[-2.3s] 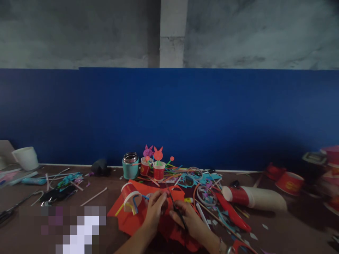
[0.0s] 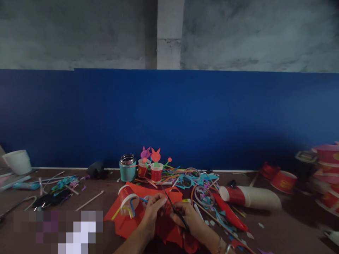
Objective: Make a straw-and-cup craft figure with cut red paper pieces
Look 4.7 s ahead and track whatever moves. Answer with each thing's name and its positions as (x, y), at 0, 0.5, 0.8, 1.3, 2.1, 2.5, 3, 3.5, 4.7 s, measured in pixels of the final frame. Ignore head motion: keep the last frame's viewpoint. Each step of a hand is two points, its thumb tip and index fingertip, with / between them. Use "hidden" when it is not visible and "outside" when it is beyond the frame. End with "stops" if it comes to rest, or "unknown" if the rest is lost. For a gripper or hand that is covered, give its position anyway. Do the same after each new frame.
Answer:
red paper cup with straws: (128, 200) (128, 200) (128, 200) (128, 200) (128, 200) (128, 200) (128, 200) (128, 200) (156, 207)
black-handled scissors: (176, 211) (176, 213) (175, 211) (195, 202) (196, 208) (196, 206) (196, 204) (196, 202) hidden
large red paper circle: (190, 245) (190, 245) (190, 245) (190, 245) (190, 245) (190, 245) (190, 245) (190, 245) (190, 223)
small red paper cutout: (166, 203) (166, 205) (166, 204) (172, 210) hidden hidden hidden hidden hidden
left hand: (167, 198)/(164, 205) (166, 200)/(164, 205) (167, 201)/(165, 206) (175, 206)/(172, 212) (184, 230)/(188, 232) (183, 230)/(190, 231) (180, 228)/(191, 229) (167, 207)/(176, 203) (157, 195)/(155, 190)
right hand: (168, 216)/(172, 217) (170, 219)/(174, 220) (171, 218)/(176, 221) (187, 201)/(191, 201) (193, 213)/(198, 206) (196, 211)/(196, 206) (199, 208)/(195, 203) (201, 206)/(198, 203) (197, 223)/(192, 224)

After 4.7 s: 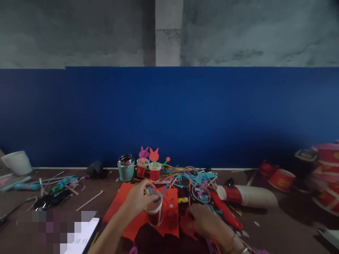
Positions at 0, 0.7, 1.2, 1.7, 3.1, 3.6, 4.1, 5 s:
large red paper circle: (186, 224) (168, 188) (170, 191) (156, 181) (156, 205) hidden hidden hidden
thin roll of tape: (200, 193) hidden hidden hidden (175, 184) (176, 185) (174, 187) (177, 194)
left hand: (155, 195)/(153, 190) (163, 191)/(160, 180) (167, 196)/(168, 192) (157, 184)/(159, 180) (171, 212)/(174, 214) (167, 205)/(169, 206) (164, 194)/(167, 184) (166, 193)/(168, 197)
right hand: (194, 222)/(189, 222) (176, 192)/(171, 190) (177, 194)/(168, 184) unknown

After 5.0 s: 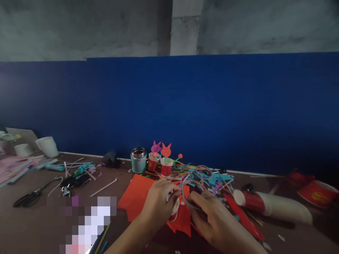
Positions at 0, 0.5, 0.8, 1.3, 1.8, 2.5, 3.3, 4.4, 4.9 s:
left hand: (179, 191)/(181, 195) (183, 195)/(185, 192) (183, 193)/(182, 191) (182, 195)/(183, 189) (183, 195)/(185, 188) (182, 195)/(183, 200) (183, 199)/(184, 206) (164, 176)/(164, 181) (180, 195)/(181, 198)
right hand: (194, 209)/(191, 213) (194, 204)/(187, 203) (192, 204)/(188, 205) (193, 204)/(190, 205) (193, 203)/(187, 200) (192, 199)/(189, 209) (191, 201)/(197, 219) unknown

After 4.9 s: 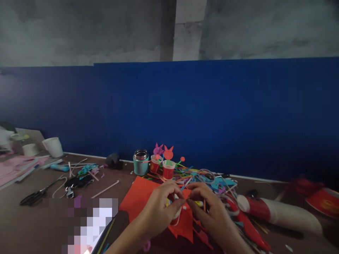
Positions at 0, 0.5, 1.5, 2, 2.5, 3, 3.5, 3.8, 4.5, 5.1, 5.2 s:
red paper cup with straws: (174, 214) (173, 209) (179, 223) (182, 228) (186, 234) (187, 245) (185, 243) (187, 236) (181, 224) stops
left hand: (183, 198)/(184, 202) (167, 202)/(165, 188) (171, 204)/(176, 201) (178, 206)/(179, 204) (184, 212)/(183, 214) (184, 223)/(182, 219) (183, 211)/(182, 212) (185, 217)/(183, 206) (184, 202)/(183, 199) stops
right hand: (190, 197)/(189, 199) (191, 195)/(190, 200) (186, 197)/(185, 201) (186, 198)/(183, 201) (186, 209)/(186, 206) (189, 226)/(188, 221) (189, 217)/(190, 212) (187, 206)/(188, 205) (191, 198)/(188, 203) stops

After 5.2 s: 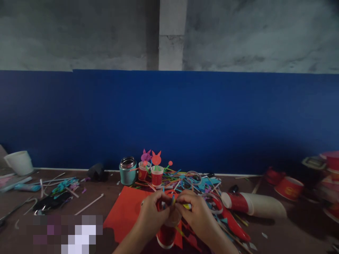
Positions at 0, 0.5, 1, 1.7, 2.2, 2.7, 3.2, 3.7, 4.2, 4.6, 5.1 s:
red paper cup with straws: (168, 229) (168, 229) (169, 229) (177, 234) (178, 239) (175, 238) (175, 240) stops
large red paper circle: hidden hidden hidden hidden (179, 191) (185, 199) (178, 205) (176, 206) (177, 205) (176, 205) (174, 206)
left hand: (172, 206)/(171, 205) (171, 207)/(171, 205) (172, 208)/(171, 205) (175, 220)/(173, 192) (176, 225)/(178, 205) (176, 215)/(174, 208) (178, 219)/(178, 212) (179, 219)/(182, 212) (176, 222)/(176, 214) (178, 223)/(180, 211) (180, 216)/(180, 212)
right hand: (178, 204)/(175, 210) (179, 204)/(175, 210) (180, 204)/(178, 211) (188, 193)/(185, 191) (185, 192)/(185, 194) (186, 189)/(181, 188) (183, 203)/(172, 188) (181, 205)/(171, 193) stops

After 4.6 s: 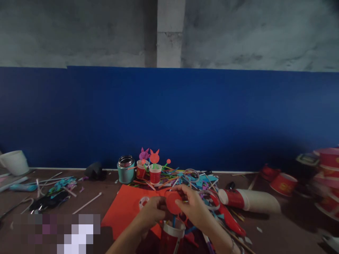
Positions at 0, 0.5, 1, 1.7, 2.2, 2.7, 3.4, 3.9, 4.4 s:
red paper cup with straws: (173, 237) (173, 237) (173, 238) (170, 235) (172, 236) (172, 234) (163, 221) (157, 217) (160, 225)
large red paper circle: (174, 202) (173, 204) (172, 204) (170, 200) (172, 201) (174, 200) (160, 189) (154, 184) (158, 190)
left hand: (176, 219)/(178, 208) (178, 213)/(178, 209) (180, 218)/(177, 213) (175, 205)/(172, 210) (174, 208)/(172, 207) (175, 208)/(172, 209) (164, 193)/(162, 190) (158, 186)/(157, 188) (162, 193)/(161, 191)
right hand: (179, 202)/(171, 192) (178, 203)/(170, 192) (177, 202)/(171, 193) (174, 204)/(171, 194) (175, 215)/(167, 197) (175, 211)/(168, 191) (185, 190)/(180, 190) (190, 239)/(186, 235) (191, 236)/(185, 232)

